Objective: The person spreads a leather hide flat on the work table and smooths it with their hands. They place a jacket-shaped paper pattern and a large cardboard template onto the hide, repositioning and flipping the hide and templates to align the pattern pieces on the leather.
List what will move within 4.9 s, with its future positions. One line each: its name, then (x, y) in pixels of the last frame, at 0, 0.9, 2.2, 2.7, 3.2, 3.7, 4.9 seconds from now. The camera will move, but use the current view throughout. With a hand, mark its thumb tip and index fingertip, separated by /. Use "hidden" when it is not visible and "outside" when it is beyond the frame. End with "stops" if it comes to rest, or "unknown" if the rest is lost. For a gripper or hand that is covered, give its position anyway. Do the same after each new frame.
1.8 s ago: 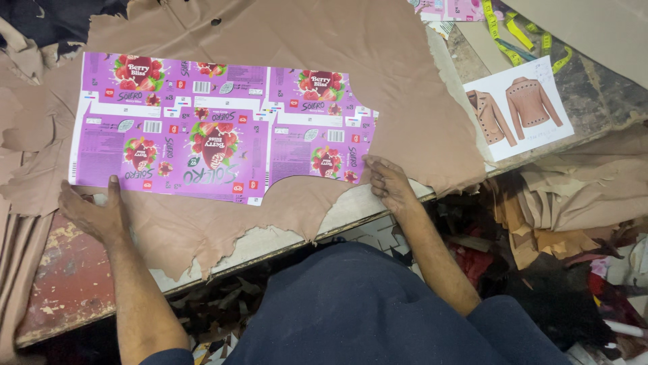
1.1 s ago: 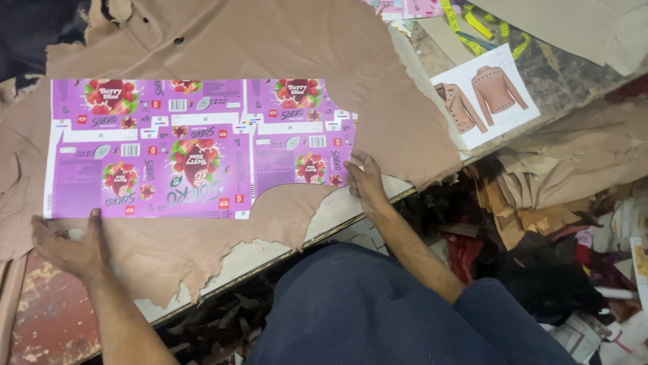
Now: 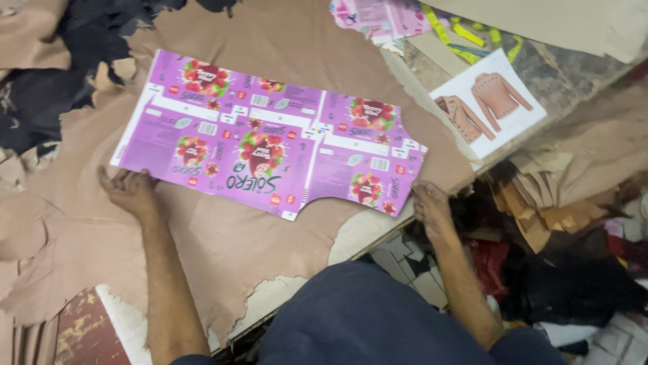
cardboard jacket template, purple printed on one side and beige on the other: (268, 135) (319, 115) (327, 119) (323, 119) (302, 112) stops
left hand: (144, 165)/(90, 158) (201, 126)/(184, 113) (274, 131)/(266, 129) (284, 115)/(250, 84) (283, 110)/(246, 76) (283, 108)/(245, 75) (269, 165)/(235, 146)
right hand: (415, 184)/(412, 186) (458, 167)/(457, 183) (447, 162)/(447, 156) (441, 152)/(439, 152) (426, 154)/(429, 160) (415, 177)/(423, 191) (406, 178)/(416, 189)

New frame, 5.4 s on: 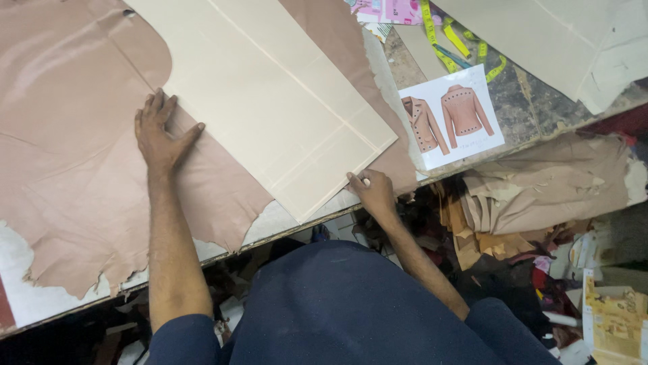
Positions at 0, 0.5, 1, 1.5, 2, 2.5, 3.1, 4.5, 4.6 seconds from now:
cardboard jacket template, purple printed on one side and beige on the other: (258, 73) (260, 77) (258, 72) (263, 71) (287, 112) (243, 97) (229, 116) (215, 139) (216, 139)
left hand: (206, 124)/(176, 94) (209, 125)/(177, 92) (210, 126)/(178, 95) (212, 123)/(176, 93) (99, 205)/(56, 199) (57, 248)/(18, 241) (99, 231)/(68, 225) (105, 253)/(86, 248) (106, 253)/(86, 248)
right hand: (347, 175)/(356, 187) (348, 173)/(356, 185) (349, 172)/(355, 186) (330, 179)/(331, 185) (392, 152)/(395, 161) (352, 107)/(366, 106) (350, 101)/(364, 95) (351, 123)/(356, 108) (356, 128)/(363, 112)

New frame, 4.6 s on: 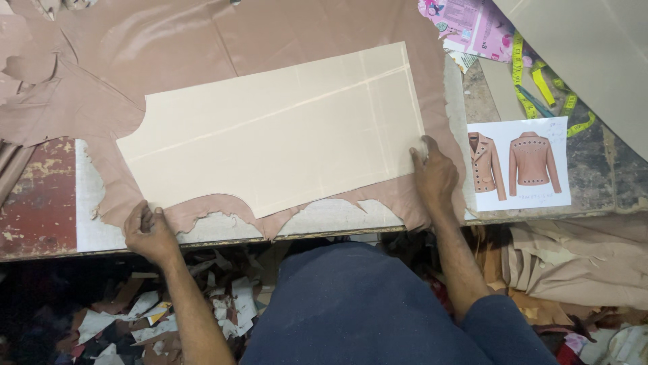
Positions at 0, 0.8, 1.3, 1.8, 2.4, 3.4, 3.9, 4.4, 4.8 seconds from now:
cardboard jacket template, purple printed on one side and beige on the other: (278, 132) (278, 133) (278, 133) (277, 136) (276, 137) (276, 138) (277, 134) (355, 84) (624, 11)
left hand: (159, 209)/(145, 201) (156, 215)/(154, 205) (157, 212)/(152, 205) (161, 214)/(158, 206) (161, 215)/(159, 206) (160, 215)/(160, 206) (151, 192)/(139, 185) (212, 196)/(203, 189) (160, 204)/(140, 216)
right hand: (413, 152)/(425, 139) (428, 167)/(436, 157) (431, 167)/(437, 160) (432, 166)/(438, 160) (431, 163)/(440, 159) (431, 164)/(441, 161) (433, 154)/(436, 172) (494, 131)/(487, 134) (593, 139)/(598, 149)

